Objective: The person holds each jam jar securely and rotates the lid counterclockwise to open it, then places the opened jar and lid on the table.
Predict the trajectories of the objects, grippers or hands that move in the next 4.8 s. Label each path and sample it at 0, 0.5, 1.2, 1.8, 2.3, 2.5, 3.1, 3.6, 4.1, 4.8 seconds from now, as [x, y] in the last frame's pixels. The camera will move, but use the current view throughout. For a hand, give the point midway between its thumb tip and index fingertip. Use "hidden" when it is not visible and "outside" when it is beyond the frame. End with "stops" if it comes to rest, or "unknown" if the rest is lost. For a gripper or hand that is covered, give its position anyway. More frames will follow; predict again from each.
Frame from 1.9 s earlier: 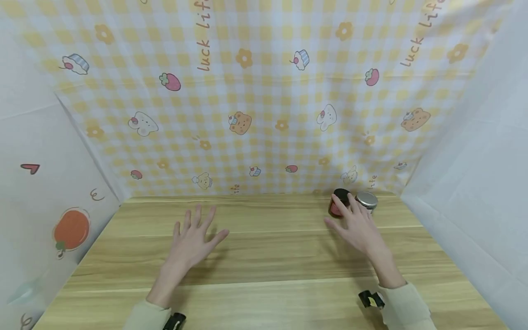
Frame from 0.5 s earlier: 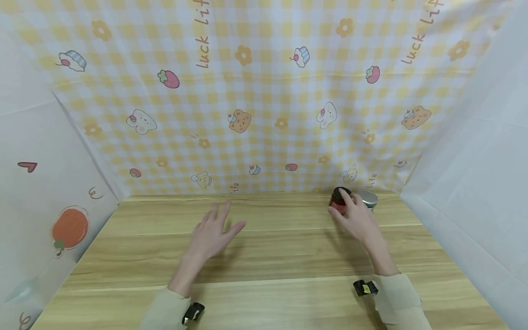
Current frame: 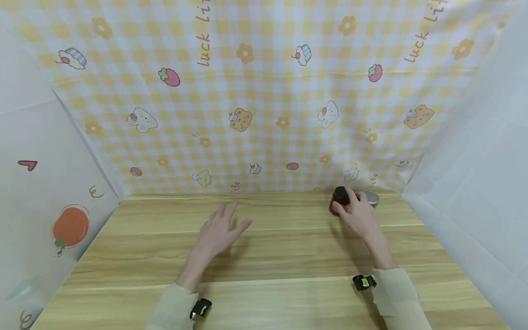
red-labeled glass jam jar: [337, 204] [337, 204] [339, 203] [339, 204] [337, 207] [337, 208] [333, 212] [330, 214] [328, 213] [322, 211]
black jar lid with white lining: [342, 192] [342, 192] [343, 191] [343, 192] [341, 194] [340, 196] [337, 199] [334, 202] [332, 201] [328, 200]
left hand: [240, 209] [247, 208] [257, 208] [270, 208] [279, 209] [284, 209] [295, 211] [306, 212] [313, 213] [325, 211]
right hand: [339, 196] [342, 191] [340, 188] [339, 189] [337, 195] [336, 198] [334, 203] [329, 206] [328, 204] [323, 202]

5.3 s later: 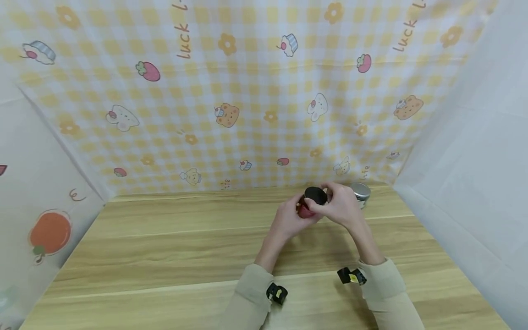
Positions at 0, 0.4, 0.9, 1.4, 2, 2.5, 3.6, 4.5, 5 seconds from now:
red-labeled glass jam jar: [309, 205] [305, 205] [301, 205] [297, 207] [287, 211] [276, 214] [256, 220] [256, 223] [255, 228]
black jar lid with white lining: [316, 194] [311, 194] [308, 193] [303, 196] [294, 199] [282, 202] [263, 208] [262, 211] [262, 215]
left hand: [314, 208] [309, 210] [307, 210] [302, 212] [292, 217] [281, 221] [261, 226] [262, 233] [262, 238]
right hand: [310, 197] [305, 197] [302, 195] [296, 198] [286, 202] [274, 206] [255, 210] [252, 215] [253, 218]

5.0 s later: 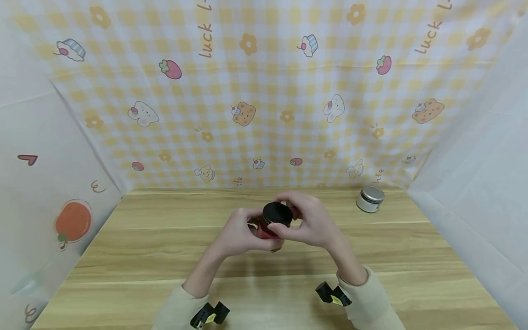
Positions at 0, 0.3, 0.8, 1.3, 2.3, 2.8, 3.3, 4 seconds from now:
red-labeled glass jam jar: [270, 225] [271, 231] [272, 244] [270, 255] [267, 260] [267, 252] [267, 237] [269, 221]
black jar lid with white lining: [277, 214] [278, 217] [278, 224] [277, 232] [274, 237] [272, 229] [272, 215] [280, 208]
left hand: [276, 236] [276, 239] [273, 249] [270, 260] [268, 261] [267, 254] [271, 238] [276, 227]
right hand: [269, 216] [269, 220] [269, 228] [268, 237] [269, 238] [275, 228] [275, 213] [273, 205]

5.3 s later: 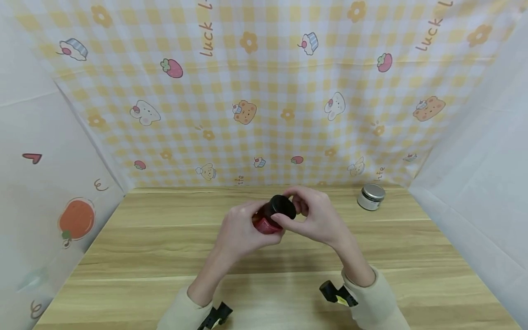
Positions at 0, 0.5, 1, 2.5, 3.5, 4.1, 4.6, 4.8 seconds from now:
red-labeled glass jam jar: [270, 219] [270, 222] [272, 224] [276, 241] [267, 219] [257, 207] [248, 203] [244, 201]
black jar lid with white lining: [283, 207] [284, 210] [285, 212] [288, 220] [292, 198] [292, 195] [287, 195] [284, 196]
left hand: [276, 222] [276, 229] [278, 233] [278, 247] [272, 227] [261, 215] [252, 207] [248, 204]
right hand: [275, 210] [276, 213] [277, 215] [282, 219] [288, 198] [289, 196] [284, 196] [282, 196]

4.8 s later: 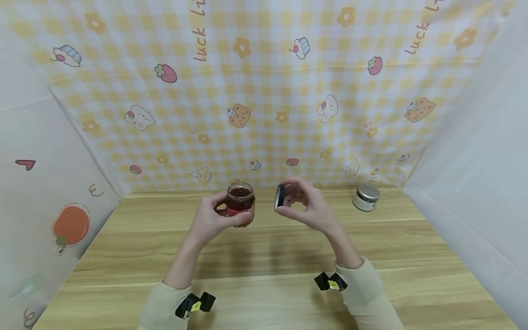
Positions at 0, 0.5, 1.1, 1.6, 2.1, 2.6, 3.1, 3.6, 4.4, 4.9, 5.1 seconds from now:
red-labeled glass jam jar: [239, 204] [237, 204] [225, 205] [212, 207] [202, 209] [196, 208] [191, 207] [188, 209] [185, 213] [181, 213] [180, 213]
black jar lid with white lining: [279, 198] [272, 198] [262, 200] [252, 201] [243, 202] [236, 203] [228, 207] [224, 215] [216, 222] [208, 224] [206, 223]
left hand: [243, 207] [241, 207] [227, 208] [215, 209] [205, 211] [198, 211] [193, 209] [190, 210] [184, 213] stops
right hand: [276, 198] [269, 198] [259, 201] [248, 203] [239, 204] [232, 205] [225, 210] [220, 218] [212, 225] [205, 229] [203, 229]

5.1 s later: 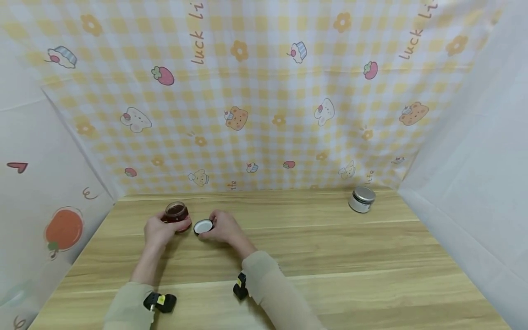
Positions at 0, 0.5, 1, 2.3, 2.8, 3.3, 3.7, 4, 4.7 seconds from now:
red-labeled glass jam jar: [177, 216] [175, 215] [172, 213] [166, 212] stops
black jar lid with white lining: [203, 226] [198, 225] [198, 222] [191, 220] stops
left hand: [178, 218] [174, 218] [171, 217] [162, 215] [162, 214] [163, 214] [160, 212] [159, 210] [155, 201]
right hand: [200, 232] [196, 230] [195, 225] [188, 223] [189, 222] [190, 219] [191, 220] [192, 219] [198, 209]

